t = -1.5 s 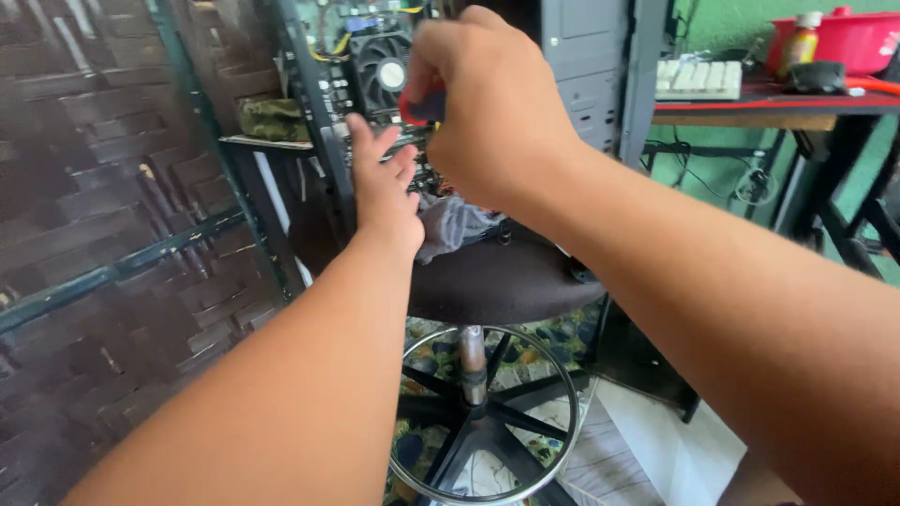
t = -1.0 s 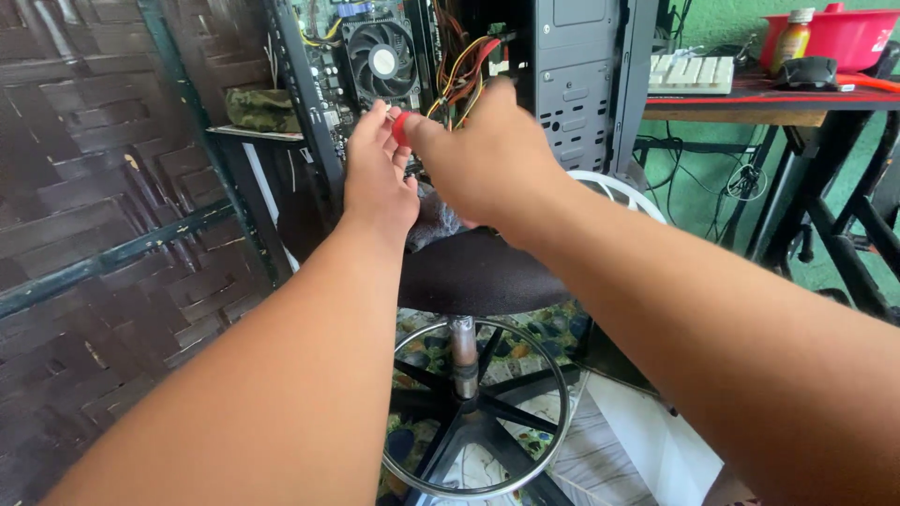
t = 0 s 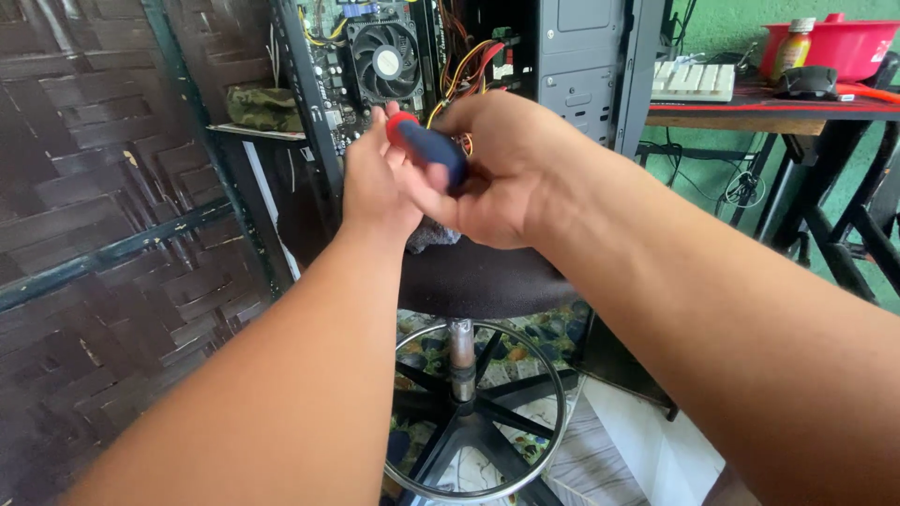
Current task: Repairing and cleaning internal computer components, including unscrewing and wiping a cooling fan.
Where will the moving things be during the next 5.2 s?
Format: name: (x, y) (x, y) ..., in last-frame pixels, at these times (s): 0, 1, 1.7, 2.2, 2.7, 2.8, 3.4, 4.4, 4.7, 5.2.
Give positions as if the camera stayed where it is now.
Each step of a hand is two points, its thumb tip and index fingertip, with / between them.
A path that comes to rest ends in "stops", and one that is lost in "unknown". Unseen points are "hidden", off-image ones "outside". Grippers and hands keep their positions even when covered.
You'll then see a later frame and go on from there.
red and blue screwdriver: (405, 131) (434, 185) (551, 143) (509, 170) (530, 174) (533, 170) (542, 174) (706, 273) (693, 291) (707, 303)
white cooling fan with black frame: (625, 369) (625, 369) (625, 369) (625, 369) (625, 369) (625, 369) (625, 369) (567, 461) (614, 447) (695, 333)
left hand: (374, 107)/(396, 103) (333, 126)/(369, 130) (364, 142)/(396, 137) (364, 141)/(386, 138) (359, 129)/(386, 131) (353, 114)/(385, 124) (439, 108)/(434, 118) (596, 405)/(574, 395) (601, 366)/(596, 388) (617, 202)/(643, 231)
right hand: (447, 129)/(422, 142) (479, 189)/(472, 218) (583, 195)/(546, 227) (515, 187)/(532, 240) (536, 201)/(545, 248) (538, 196)/(547, 245) (551, 197)/(552, 249) (719, 287)/(695, 322) (703, 306)/(684, 344) (703, 321)/(678, 339)

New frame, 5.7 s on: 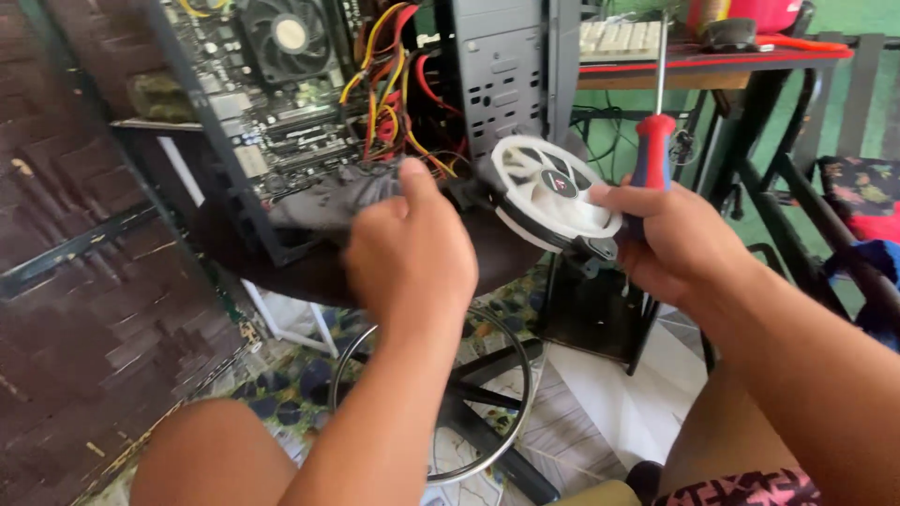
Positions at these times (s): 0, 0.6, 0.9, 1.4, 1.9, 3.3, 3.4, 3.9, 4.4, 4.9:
red and blue screwdriver: (654, 134) (528, 78) (513, 85) (534, 82) (534, 90) (532, 97) (539, 82) (324, 46) (277, 36) (276, 25)
white cooling fan with black frame: (554, 194) (463, 187) (473, 204) (466, 191) (470, 192) (455, 194) (446, 198) stops
left hand: (406, 159)/(444, 212) (333, 162)/(330, 170) (414, 178)/(368, 171) (496, 230)/(457, 190) (507, 248)/(459, 185) (473, 246)/(439, 182) (458, 217)/(419, 169) (263, 23)/(301, 55) (259, 52)/(237, 1) (274, 63)/outside
right hand: (597, 187)/(603, 188) (502, 155)/(518, 146) (488, 163)/(507, 154) (497, 152)/(523, 155) (501, 158)/(523, 159) (498, 169)/(531, 178) (500, 157)/(542, 172) (351, 49)/(364, 121) (301, 36)/(321, 84) outside/(323, 80)

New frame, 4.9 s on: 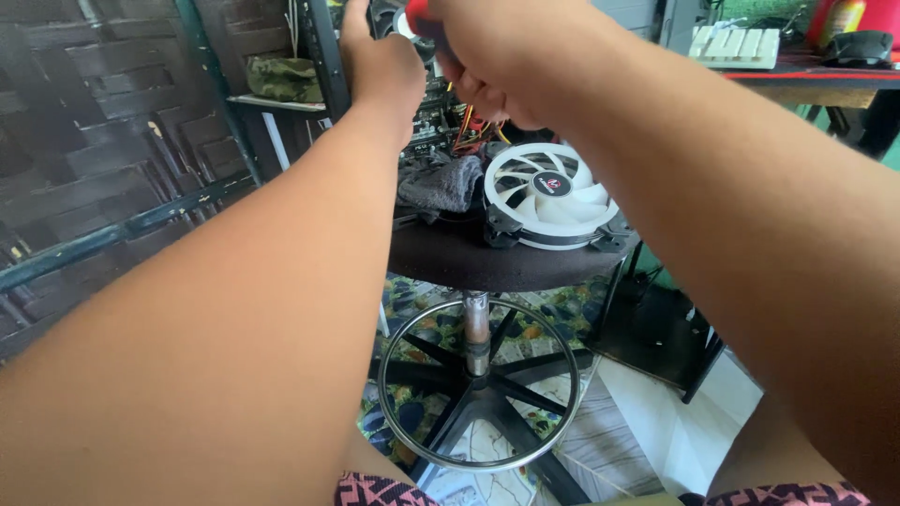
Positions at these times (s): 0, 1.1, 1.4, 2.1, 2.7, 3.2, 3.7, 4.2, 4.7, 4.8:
red and blue screwdriver: (422, 18) outside outside outside outside outside outside outside outside outside
left hand: (395, 54)/outside (429, 7)/outside (430, 7)/outside (405, 59)/(353, 7) (394, 84)/(351, 8) (395, 83)/(353, 15) (375, 40)/(354, 28) (366, 42)/(352, 32) (372, 42)/(353, 25) (376, 42)/(354, 25)
right hand: outside/(452, 72) (415, 5)/outside outside outside outside outside outside outside outside outside

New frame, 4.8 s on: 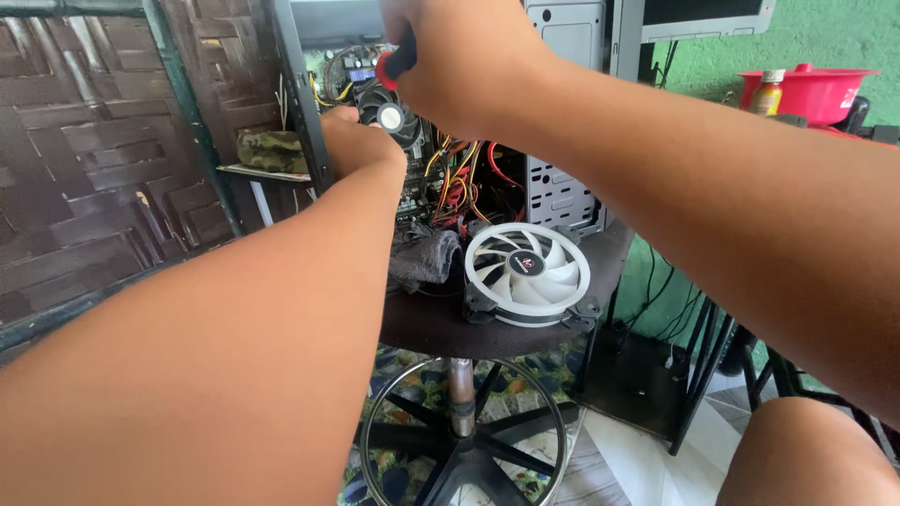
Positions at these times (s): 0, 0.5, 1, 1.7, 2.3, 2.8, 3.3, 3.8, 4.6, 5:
red and blue screwdriver: (391, 67) (386, 73) (382, 58) (386, 65) (397, 60) (392, 58) (399, 54) (405, 60) (413, 56) (405, 66)
left hand: (370, 124)/(350, 109) (340, 108)/(348, 115) (360, 124)/(347, 119) (368, 125)/(353, 122) (372, 128)/(355, 119) (375, 128)/(352, 119) (375, 131)/(351, 121) (379, 133)/(354, 125) (375, 145)/(348, 130) (378, 146)/(356, 132)
right hand: (399, 69)/(421, 53) (410, 81)/(421, 71) (393, 60)/(404, 45) (400, 80)/(404, 55) (414, 65)/(408, 14) (408, 61)/(412, 33) (411, 50)/(419, 24) (415, 44)/(458, 38) (430, 41)/(450, 22) (410, 32)/(446, 23)

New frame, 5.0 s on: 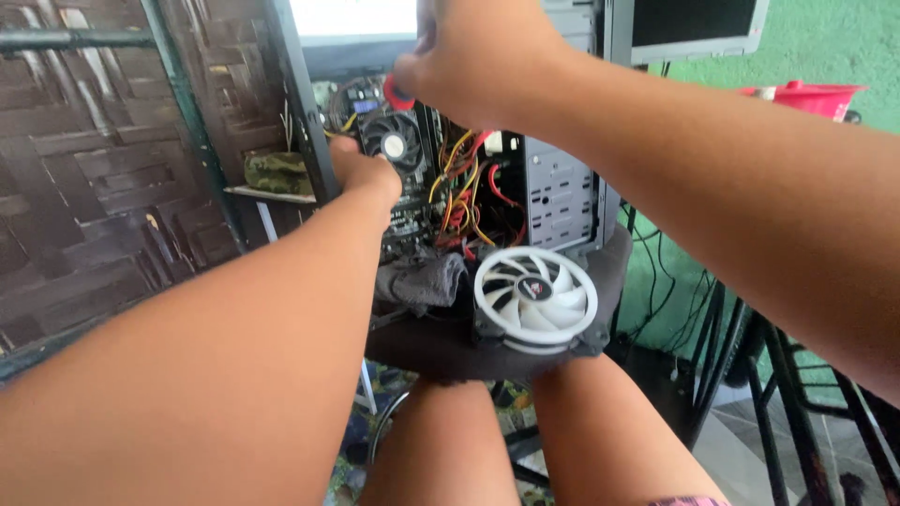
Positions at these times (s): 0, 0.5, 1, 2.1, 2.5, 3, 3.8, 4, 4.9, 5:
red and blue screwdriver: (399, 93) (404, 83) (384, 100) (389, 98) (387, 99) (382, 99) (385, 90) (385, 91) (390, 95) (387, 102)
left hand: (379, 164)/(356, 151) (380, 153)/(357, 145) (375, 157)/(355, 146) (370, 161)/(346, 147) (340, 252)/(320, 241) (329, 255)/(310, 244) (355, 152)/(348, 150) (353, 146)/(349, 148) (356, 143)/(348, 146) (358, 140)/(349, 145)
right hand: (403, 62)/(437, 53) (422, 68)/(442, 62) (396, 70)/(449, 80) (391, 77)/(427, 82) (400, 114)/(403, 93) (415, 93)/(423, 88) (427, 108)/(431, 104) (438, 109)/(438, 107) (426, 99)/(421, 95) (421, 104)/(410, 108)

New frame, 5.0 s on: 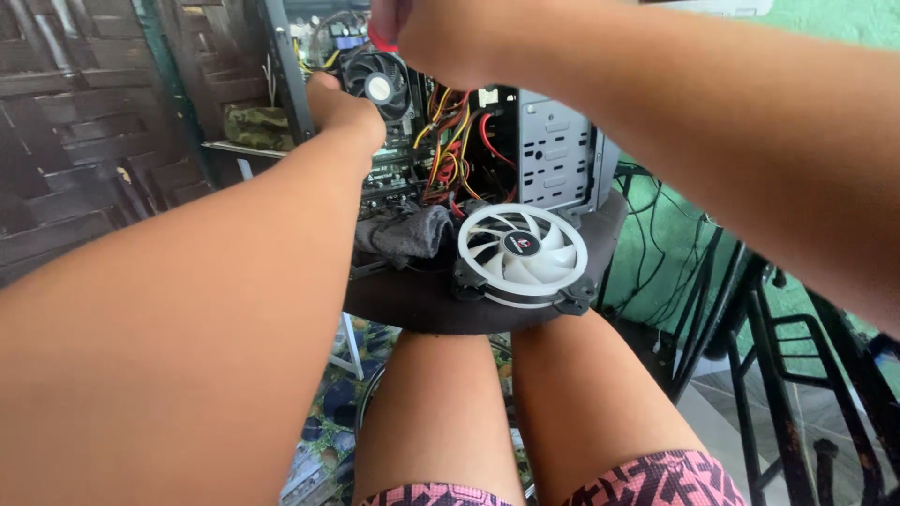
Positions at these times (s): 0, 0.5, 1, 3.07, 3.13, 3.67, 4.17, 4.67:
red and blue screwdriver: (384, 34) (386, 38) (405, 37) hidden hidden hidden hidden hidden
left hand: (351, 80)/(342, 86) (345, 68)/(335, 84) (350, 71)/(335, 73) (362, 105)/(346, 78) (364, 109)/(348, 80) (368, 121)/(354, 90) stops
right hand: (421, 38)/(408, 43) (399, 27)/(435, 51) (435, 39)/(442, 38) (354, 1)/(380, 11) (357, 2)/(381, 9) outside (363, 8)/(404, 1) outside

